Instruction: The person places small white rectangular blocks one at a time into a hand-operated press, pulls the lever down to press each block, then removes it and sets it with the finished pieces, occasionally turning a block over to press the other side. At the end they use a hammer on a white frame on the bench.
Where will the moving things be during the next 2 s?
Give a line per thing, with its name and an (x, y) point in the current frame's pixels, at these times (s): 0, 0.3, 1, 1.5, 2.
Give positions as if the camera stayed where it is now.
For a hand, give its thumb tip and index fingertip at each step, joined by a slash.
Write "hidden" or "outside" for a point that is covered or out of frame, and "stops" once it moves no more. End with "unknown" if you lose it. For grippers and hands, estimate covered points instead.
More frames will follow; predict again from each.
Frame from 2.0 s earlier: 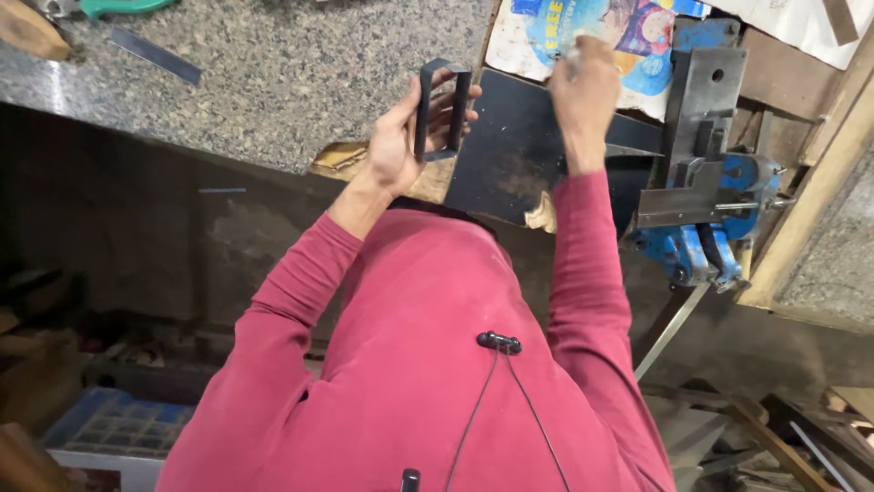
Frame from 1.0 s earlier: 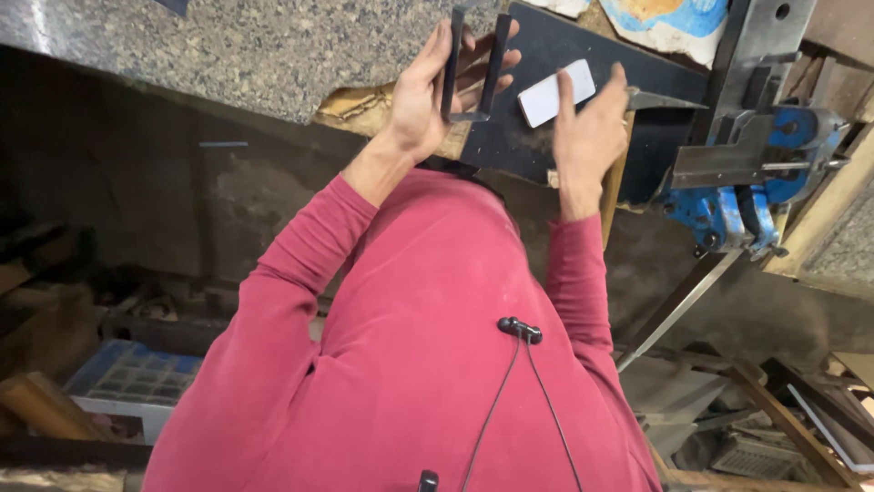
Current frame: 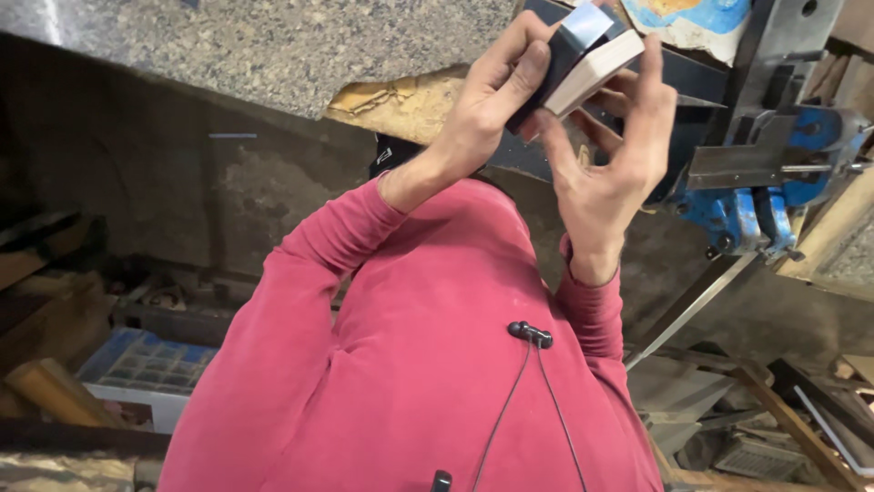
bent dark steel rectangular band: (563, 57) (579, 59) (605, 88) (617, 99) (608, 89)
white-faced wooden block: (587, 79) (630, 112) (593, 131) (595, 138) (575, 144)
left hand: (531, 52)/(553, 70) (548, 46)/(562, 73) (562, 92)/(580, 111) (581, 105)/(587, 122) (579, 97)/(597, 92)
right hand: (538, 115)/(646, 53) (569, 124)/(715, 84) (560, 153)/(696, 100) (553, 167)/(690, 107) (550, 157)/(670, 106)

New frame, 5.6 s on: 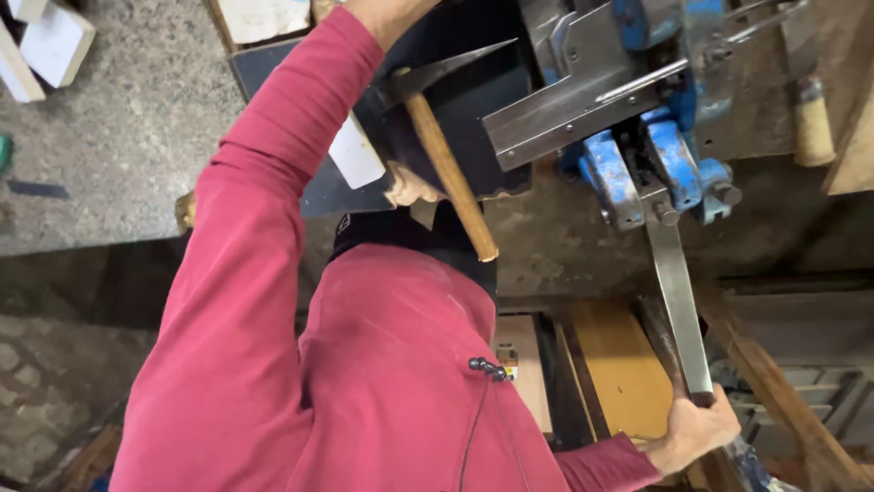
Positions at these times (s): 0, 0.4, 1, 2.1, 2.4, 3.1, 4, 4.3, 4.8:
bent dark steel rectangular band: hidden hidden hidden outside outside outside (61, 258) (64, 266) (68, 242)
white-faced wooden block: (355, 150) (355, 150) (355, 150) outside outside (19, 262) (66, 300) (74, 307) (90, 286)
long steel press lever: (679, 307) (675, 290) (683, 248) (656, 282) stops
right hand: (674, 363)/(688, 378) (668, 348)/(689, 350) (675, 284)/(695, 287) (21, 199)/outside (30, 220)/outside (71, 275)/(90, 146) (193, 267)/(165, 226) (196, 275)/(163, 255) (196, 262)/(143, 248)

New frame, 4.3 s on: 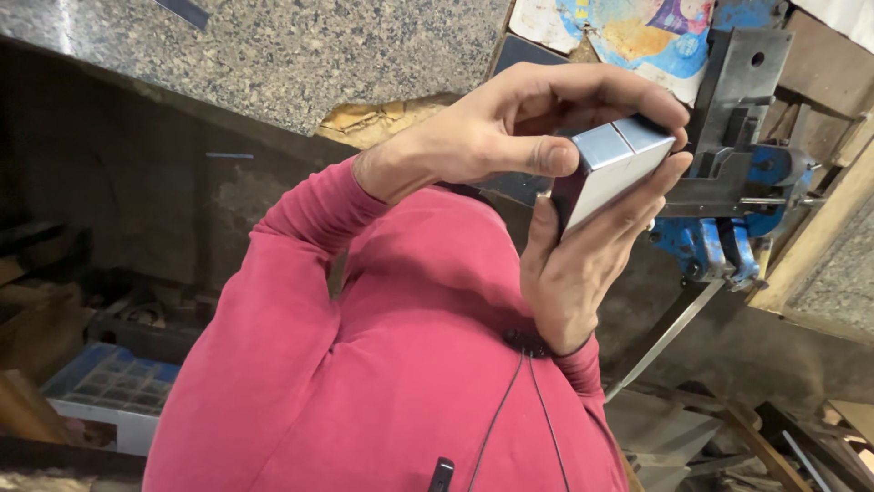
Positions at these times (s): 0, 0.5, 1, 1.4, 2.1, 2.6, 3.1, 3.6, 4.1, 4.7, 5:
bent dark steel rectangular band: (609, 150) (588, 133) (581, 145) (590, 160) (462, 97) (408, 18) (451, 17) (435, 7) outside outside outside
white-faced wooden block: (615, 183) (597, 172) (596, 184) (598, 183) (470, 123) (411, 40) (437, 16) outside outside outside (431, 12)
left hand: (566, 170)/(654, 120) (554, 141)/(635, 104) (543, 158)/(615, 116) (564, 212)/(624, 97) (407, 121)/(494, 57) (336, 51)/outside outside outside outside outside outside
right hand: (541, 198)/(669, 180) (532, 187)/(648, 168) (525, 186)/(648, 163) (531, 197)/(643, 151) (446, 159)/(548, 113) (396, 93)/(483, 26) (509, 84)/(449, 61) (523, 59)/(433, 26) (418, 58)/(511, 8) (434, 73)/(479, 28) (437, 92)/(480, 43)

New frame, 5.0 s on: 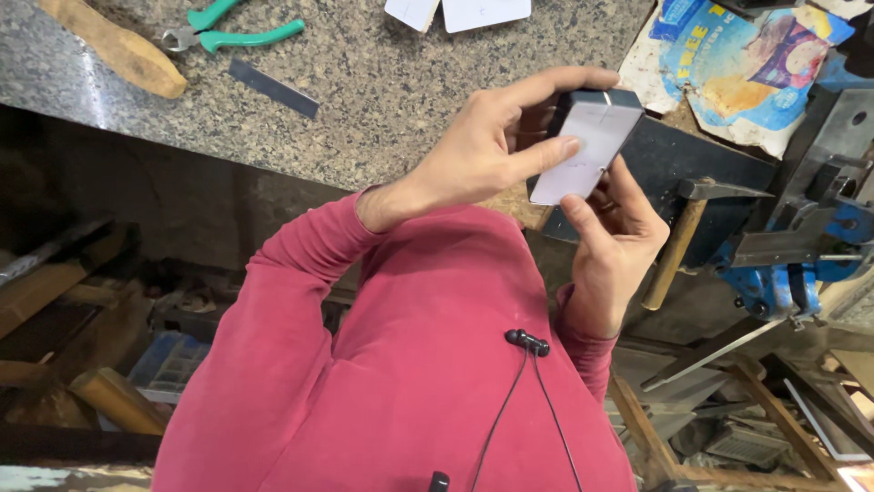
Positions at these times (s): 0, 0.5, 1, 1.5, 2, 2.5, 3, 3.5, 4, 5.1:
bent dark steel rectangular band: (593, 109) (604, 130) (587, 179) (580, 200) (587, 186) (583, 187) (566, 192) (435, 154) (290, 62) (333, 39)
white-faced wooden block: (584, 153) (603, 169) (596, 208) (590, 231) (589, 231) (584, 229) (585, 225) (444, 160) (299, 70) (363, 40)
left hand: (569, 147)/(599, 86) (581, 168)/(612, 103) (554, 209)/(609, 152) (548, 224)/(598, 178) (542, 208)/(587, 150) (542, 214)/(577, 151) (541, 244)/(543, 177) (379, 179)/(381, 104) (213, 59)/(249, 28) (342, 7)/(342, 12)
right hand: (567, 200)/(609, 149) (554, 174)/(648, 137) (538, 190)/(645, 168) (531, 199)/(663, 191) (536, 206)/(688, 207) (534, 204)/(646, 195) (541, 234)/(644, 192) (481, 204)/(501, 134) (360, 65)/(349, 20) (407, 22)/outside

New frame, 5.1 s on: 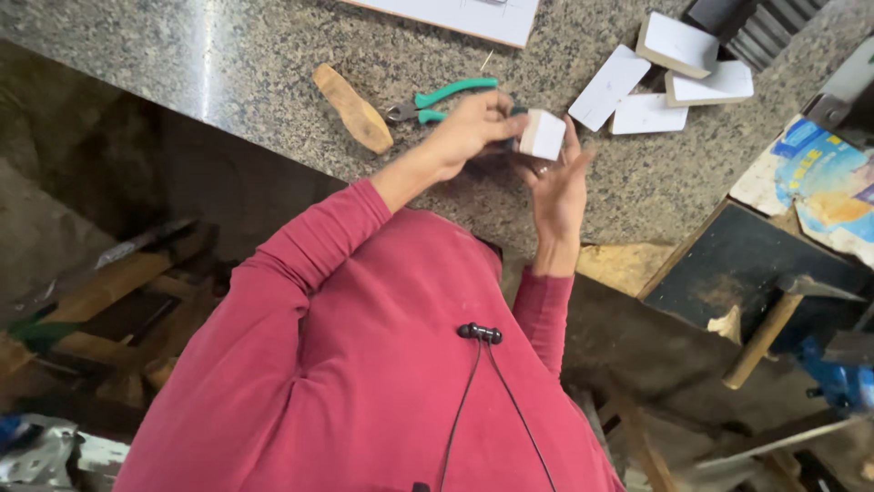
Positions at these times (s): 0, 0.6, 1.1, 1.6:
bent dark steel rectangular band: (516, 130) (510, 99) (584, 114) (439, 40)
white-faced wooden block: (544, 135) (577, 150) (565, 155) (565, 155)
white frame board with rectangular cutouts: (457, 14) (457, 14) outside outside
left hand: (535, 110)/(527, 110) (527, 73)/(521, 69) outside outside
right hand: (600, 135)/(568, 96) (546, 154)/(623, 105) (559, 120)/(612, 75) (424, 61)/outside

